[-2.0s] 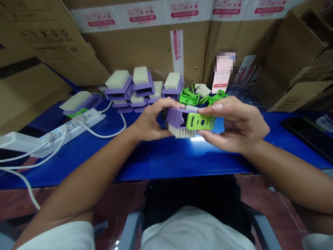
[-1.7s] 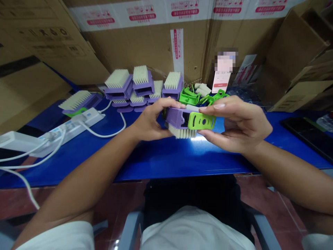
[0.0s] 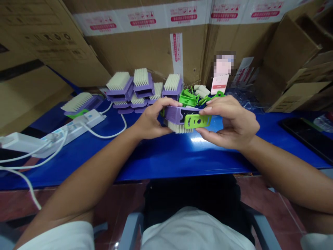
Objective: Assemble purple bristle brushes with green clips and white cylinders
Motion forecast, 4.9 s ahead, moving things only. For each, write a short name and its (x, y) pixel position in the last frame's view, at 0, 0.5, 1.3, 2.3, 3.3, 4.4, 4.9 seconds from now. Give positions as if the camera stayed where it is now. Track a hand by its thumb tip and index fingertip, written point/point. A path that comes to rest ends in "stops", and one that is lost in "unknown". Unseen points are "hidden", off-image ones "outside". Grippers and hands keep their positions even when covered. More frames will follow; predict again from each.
purple brush with white bristles: (178, 118) (182, 115) (183, 115) (182, 115) (180, 118) (176, 125) (181, 116)
green slotted clip: (197, 122) (191, 132) (191, 129) (190, 128) (194, 120) (197, 115) (201, 105)
left hand: (179, 135)/(178, 107) (180, 136)/(175, 109) (181, 137)/(177, 108) (182, 135)/(179, 109) (181, 131)/(180, 107) (176, 130)/(179, 110) (170, 138)/(173, 95)
right hand: (195, 128)/(199, 114) (192, 139)/(194, 140) (192, 136)/(196, 133) (194, 133)/(192, 132) (191, 128)/(192, 116) (190, 121)/(192, 112) (193, 109)/(201, 108)

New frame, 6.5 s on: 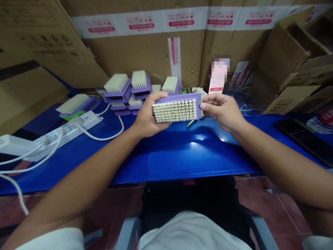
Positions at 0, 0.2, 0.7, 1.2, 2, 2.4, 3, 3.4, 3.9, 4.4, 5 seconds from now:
purple brush with white bristles: (177, 109) (175, 108) (172, 104) (176, 107) (168, 98) (170, 101) (171, 105) (174, 107) stops
green slotted clip: (202, 108) hidden hidden hidden hidden (197, 100) (197, 103) (198, 104) (197, 105) hidden hidden
white cylinder: hidden hidden hidden hidden (190, 112) (196, 108) (205, 102) (210, 94) (201, 99) stops
left hand: (172, 124)/(166, 96) (175, 126)/(167, 97) (172, 122)/(161, 92) (174, 124)/(165, 94) (170, 120)/(155, 87) (170, 118)/(157, 90) (170, 121)/(160, 94) (168, 121)/(162, 96) (169, 120)/(161, 95) (170, 121)/(161, 97) (170, 122)/(163, 97)
right hand: (197, 106)/(200, 103) (196, 107)/(197, 107) (223, 76)/(205, 98) (208, 92)/(192, 110) (207, 91)/(207, 94) (193, 113)/(200, 111) (207, 103)/(215, 95) (210, 102)/(205, 88) (202, 104)/(200, 91) (201, 107)/(202, 86) (201, 99)/(202, 90)

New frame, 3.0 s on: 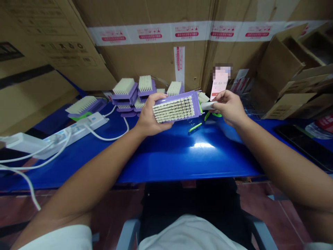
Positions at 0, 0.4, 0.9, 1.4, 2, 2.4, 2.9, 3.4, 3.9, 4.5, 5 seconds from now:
white cylinder: (208, 106) (212, 100) (204, 103) (206, 103) (206, 105) stops
right hand: (209, 107)/(217, 100) (213, 106)/(208, 94) (205, 109)/(203, 96) (204, 111)/(205, 92) (205, 104)/(205, 95) (204, 105)/(203, 95) (205, 104)/(204, 94) (200, 114)/(198, 98) (200, 115)/(196, 99) (200, 118)/(197, 98) (200, 117)/(199, 97)

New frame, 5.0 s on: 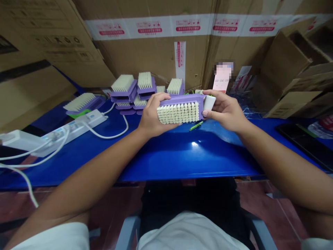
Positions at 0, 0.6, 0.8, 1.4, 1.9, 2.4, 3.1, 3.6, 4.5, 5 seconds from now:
right hand: (200, 116)/(200, 94) (199, 123)/(198, 95) (198, 123)/(198, 96) (199, 125)/(196, 97) (203, 108)/(197, 98) (202, 112)/(199, 102) (206, 106)/(198, 102) (204, 107)/(197, 105) (204, 110)/(196, 106) (205, 107)/(200, 104)

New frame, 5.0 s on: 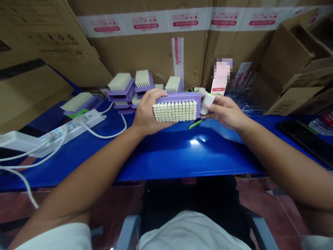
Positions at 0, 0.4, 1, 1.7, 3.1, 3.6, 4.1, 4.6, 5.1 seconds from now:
purple brush with white bristles: (176, 108) (178, 110) (176, 108) (177, 110) (182, 113) (182, 113) (182, 113) (179, 108) (175, 109)
white cylinder: (207, 103) (205, 108) (207, 102) (207, 104) (206, 111) (206, 112) (207, 111) (207, 103) (205, 104)
left hand: (176, 122)/(166, 95) (178, 127)/(170, 99) (176, 122)/(166, 95) (178, 124)/(168, 99) (178, 125)/(173, 101) (177, 125)/(174, 103) (178, 126)/(173, 103) (178, 124)/(168, 98) (178, 124)/(166, 98)
right hand: (203, 105)/(199, 102) (199, 114)/(196, 110) (202, 105)/(198, 100) (201, 108)/(196, 105) (199, 105)/(197, 106) (203, 106)/(197, 106) (202, 108)/(197, 104) (200, 109)/(197, 94) (201, 109)/(196, 92)

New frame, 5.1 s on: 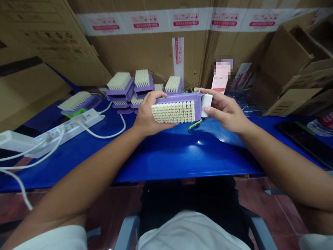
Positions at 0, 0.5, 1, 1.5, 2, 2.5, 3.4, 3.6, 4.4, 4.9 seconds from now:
green slotted clip: hidden (207, 98) (208, 96) (212, 100) (211, 103) (213, 104) (215, 107) (215, 106) (214, 103) (214, 107)
white cylinder: (206, 105) (206, 105) (207, 105) (209, 107) (208, 108) (209, 109) (211, 111) (211, 111) (212, 110) (216, 106)
left hand: (179, 124)/(167, 98) (178, 124)/(169, 99) (179, 123)/(169, 97) (177, 119)/(166, 98) (175, 117)/(165, 100) (176, 118)/(166, 100) (174, 115)/(170, 103) (174, 116)/(169, 103) (172, 116)/(166, 104) (179, 132)/(172, 98)
right hand: (202, 110)/(196, 93) (200, 113)/(193, 95) (202, 110)/(199, 95) (211, 94)/(192, 99) (211, 97)/(193, 101) (211, 98)/(194, 101) (212, 99)/(193, 103) (213, 99)/(193, 102) (212, 100)/(194, 103) (211, 107)/(196, 101)

